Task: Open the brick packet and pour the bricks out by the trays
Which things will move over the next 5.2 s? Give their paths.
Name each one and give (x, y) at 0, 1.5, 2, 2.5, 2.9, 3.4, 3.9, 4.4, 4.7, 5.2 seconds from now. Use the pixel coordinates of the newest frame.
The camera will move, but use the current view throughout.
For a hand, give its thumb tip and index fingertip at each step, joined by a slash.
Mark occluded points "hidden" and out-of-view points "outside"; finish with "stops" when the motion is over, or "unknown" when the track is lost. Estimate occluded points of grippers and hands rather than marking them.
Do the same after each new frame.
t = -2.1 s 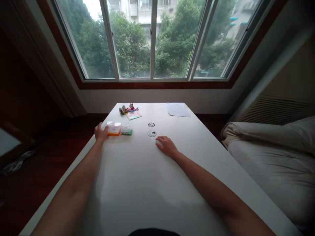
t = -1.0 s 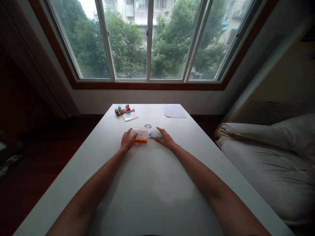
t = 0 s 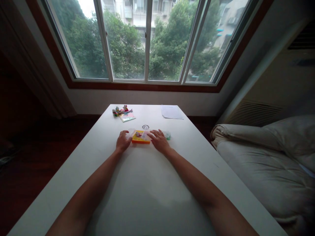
small clear plastic box: hidden (172, 132) (161, 130) (150, 133) (149, 134) stops
clear hinged plastic box: (147, 136) (166, 136) stops
left hand: (130, 137)/(129, 133) (134, 141)/(134, 136) (134, 141)/(134, 135) (134, 141)/(133, 135) (134, 140)/(133, 134) (132, 140)/(133, 134) (130, 133)/(131, 128) (134, 139)/(133, 135) (134, 140)/(133, 139) (131, 140)/(130, 141)
right hand: (152, 140)/(147, 134) (172, 134)/(171, 129) (161, 133)/(160, 128) (151, 135)/(149, 131) (151, 137)/(148, 132) (153, 138)/(149, 134) (151, 139)/(149, 134) (152, 138)/(149, 134) (153, 137)/(150, 134) (154, 136)/(154, 132)

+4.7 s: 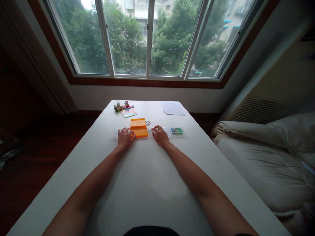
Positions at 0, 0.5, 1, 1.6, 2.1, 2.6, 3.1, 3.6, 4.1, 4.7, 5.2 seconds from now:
small clear plastic box: (151, 130) (153, 131) (152, 131) (152, 131) (147, 131) (143, 131) (142, 131) (142, 131) (142, 132) stops
left hand: (135, 135)/(134, 134) (132, 135)/(132, 136) (133, 135)/(132, 137) (135, 136)/(135, 134) (142, 136)/(141, 130) (139, 133)/(141, 127) (139, 133)/(140, 129) (140, 134)/(141, 130) (137, 131)/(143, 133) stops
right hand: (154, 133)/(152, 130) (156, 132)/(155, 128) (154, 134)/(153, 128) (153, 135)/(152, 129) (148, 135)/(148, 129) (148, 135)/(147, 129) (149, 133)/(148, 132) (150, 132)/(148, 131) (148, 133)/(146, 130) (147, 135)/(144, 132) (146, 136)/(143, 135)

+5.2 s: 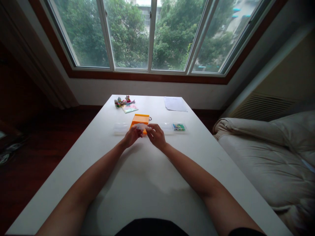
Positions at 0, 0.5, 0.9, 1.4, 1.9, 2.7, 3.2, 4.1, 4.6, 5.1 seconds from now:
small clear plastic box: (141, 127) (143, 126) (142, 130) (142, 130) (145, 130) (154, 126) stops
clear hinged plastic box: (168, 128) (168, 128) (168, 128) (168, 128) (168, 128) hidden hidden hidden (167, 127) (165, 120)
left hand: (137, 125)/(144, 127) (139, 127)/(141, 123) (145, 133)/(141, 127) (144, 132)/(141, 127) (145, 134)/(141, 123) (143, 135)/(145, 126) (145, 141)/(149, 133) (146, 141)/(151, 135) (146, 141)/(151, 135) (146, 135)/(148, 129)
right hand: (148, 132)/(145, 130) (152, 128)/(150, 126) (147, 132)/(145, 129) (148, 131)/(145, 127) (151, 128)/(149, 125) (160, 123)/(159, 121) (161, 126)/(158, 125) (161, 124)/(159, 124) (166, 130)/(166, 123) (165, 123)/(167, 116)

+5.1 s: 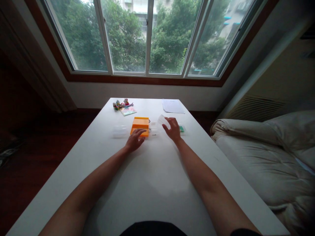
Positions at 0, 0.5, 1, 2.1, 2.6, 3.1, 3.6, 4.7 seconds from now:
clear hinged plastic box: (163, 122) (146, 131) (146, 135) (141, 130) (143, 129) (142, 134) (143, 135) (148, 131)
left hand: (144, 137)/(147, 131) (145, 136)/(142, 125) (145, 139)/(147, 128) (142, 135)/(137, 124) (136, 130)/(137, 129) (134, 125)/(136, 124) (137, 132)/(142, 130) (139, 135)/(142, 129)
right hand: (163, 125)/(165, 118) (147, 137)/(147, 127) (146, 140)/(146, 128) (148, 135)/(149, 131) (155, 131)/(153, 129) (152, 132)/(150, 132) (152, 133)/(148, 132) (153, 126)/(152, 126)

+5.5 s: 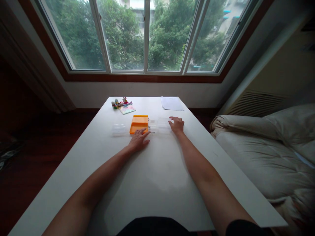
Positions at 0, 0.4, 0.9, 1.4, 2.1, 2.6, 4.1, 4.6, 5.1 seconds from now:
clear box of colourful bricks: (177, 126) (177, 126) (177, 126) (177, 126) (177, 126) (177, 126) (173, 117) (151, 128) (153, 129)
left hand: (149, 141)/(151, 132) (150, 140)/(152, 132) (151, 137)/(153, 130) (146, 131)/(149, 126) (148, 130)/(149, 130) (148, 131)/(149, 126) (151, 130)/(152, 123) (154, 131)/(151, 122) (151, 129)/(148, 118)
right hand: (170, 121)/(170, 119) (172, 121)/(173, 118) (162, 126)/(161, 126) (159, 128)/(158, 126) (159, 129)/(158, 129) (159, 129)/(157, 125) (173, 120)/(176, 115) (155, 132)/(151, 127) (158, 124)/(156, 123)

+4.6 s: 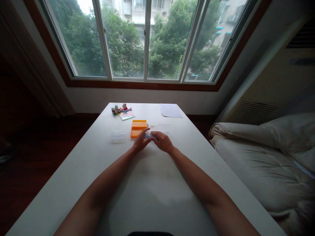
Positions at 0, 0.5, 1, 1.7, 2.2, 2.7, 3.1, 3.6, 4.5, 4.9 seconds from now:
clear box of colourful bricks: (150, 135) (152, 137) (157, 138) (165, 142) (163, 142) (162, 141) (160, 143) (156, 154) stops
clear hinged plastic box: (118, 136) (118, 136) (118, 136) (118, 136) (118, 136) (118, 136) (121, 135) (124, 132) (143, 134) (148, 132)
left hand: (152, 138)/(150, 129) (150, 137)/(147, 126) (148, 135)/(149, 128) (149, 137)/(151, 134) (150, 135)/(151, 134) (150, 135)/(151, 132) (126, 137)/(127, 129) (126, 137)/(125, 128) (147, 135)/(142, 126) (146, 137)/(144, 124)
right hand: (154, 139)/(150, 134) (157, 132)/(154, 131) (161, 129)/(160, 132) (167, 133)/(166, 135) (165, 133)/(165, 136) (165, 132)/(165, 135) (161, 134)/(160, 136) (157, 135)/(155, 140) (149, 137)/(146, 134) (157, 127)/(155, 124)

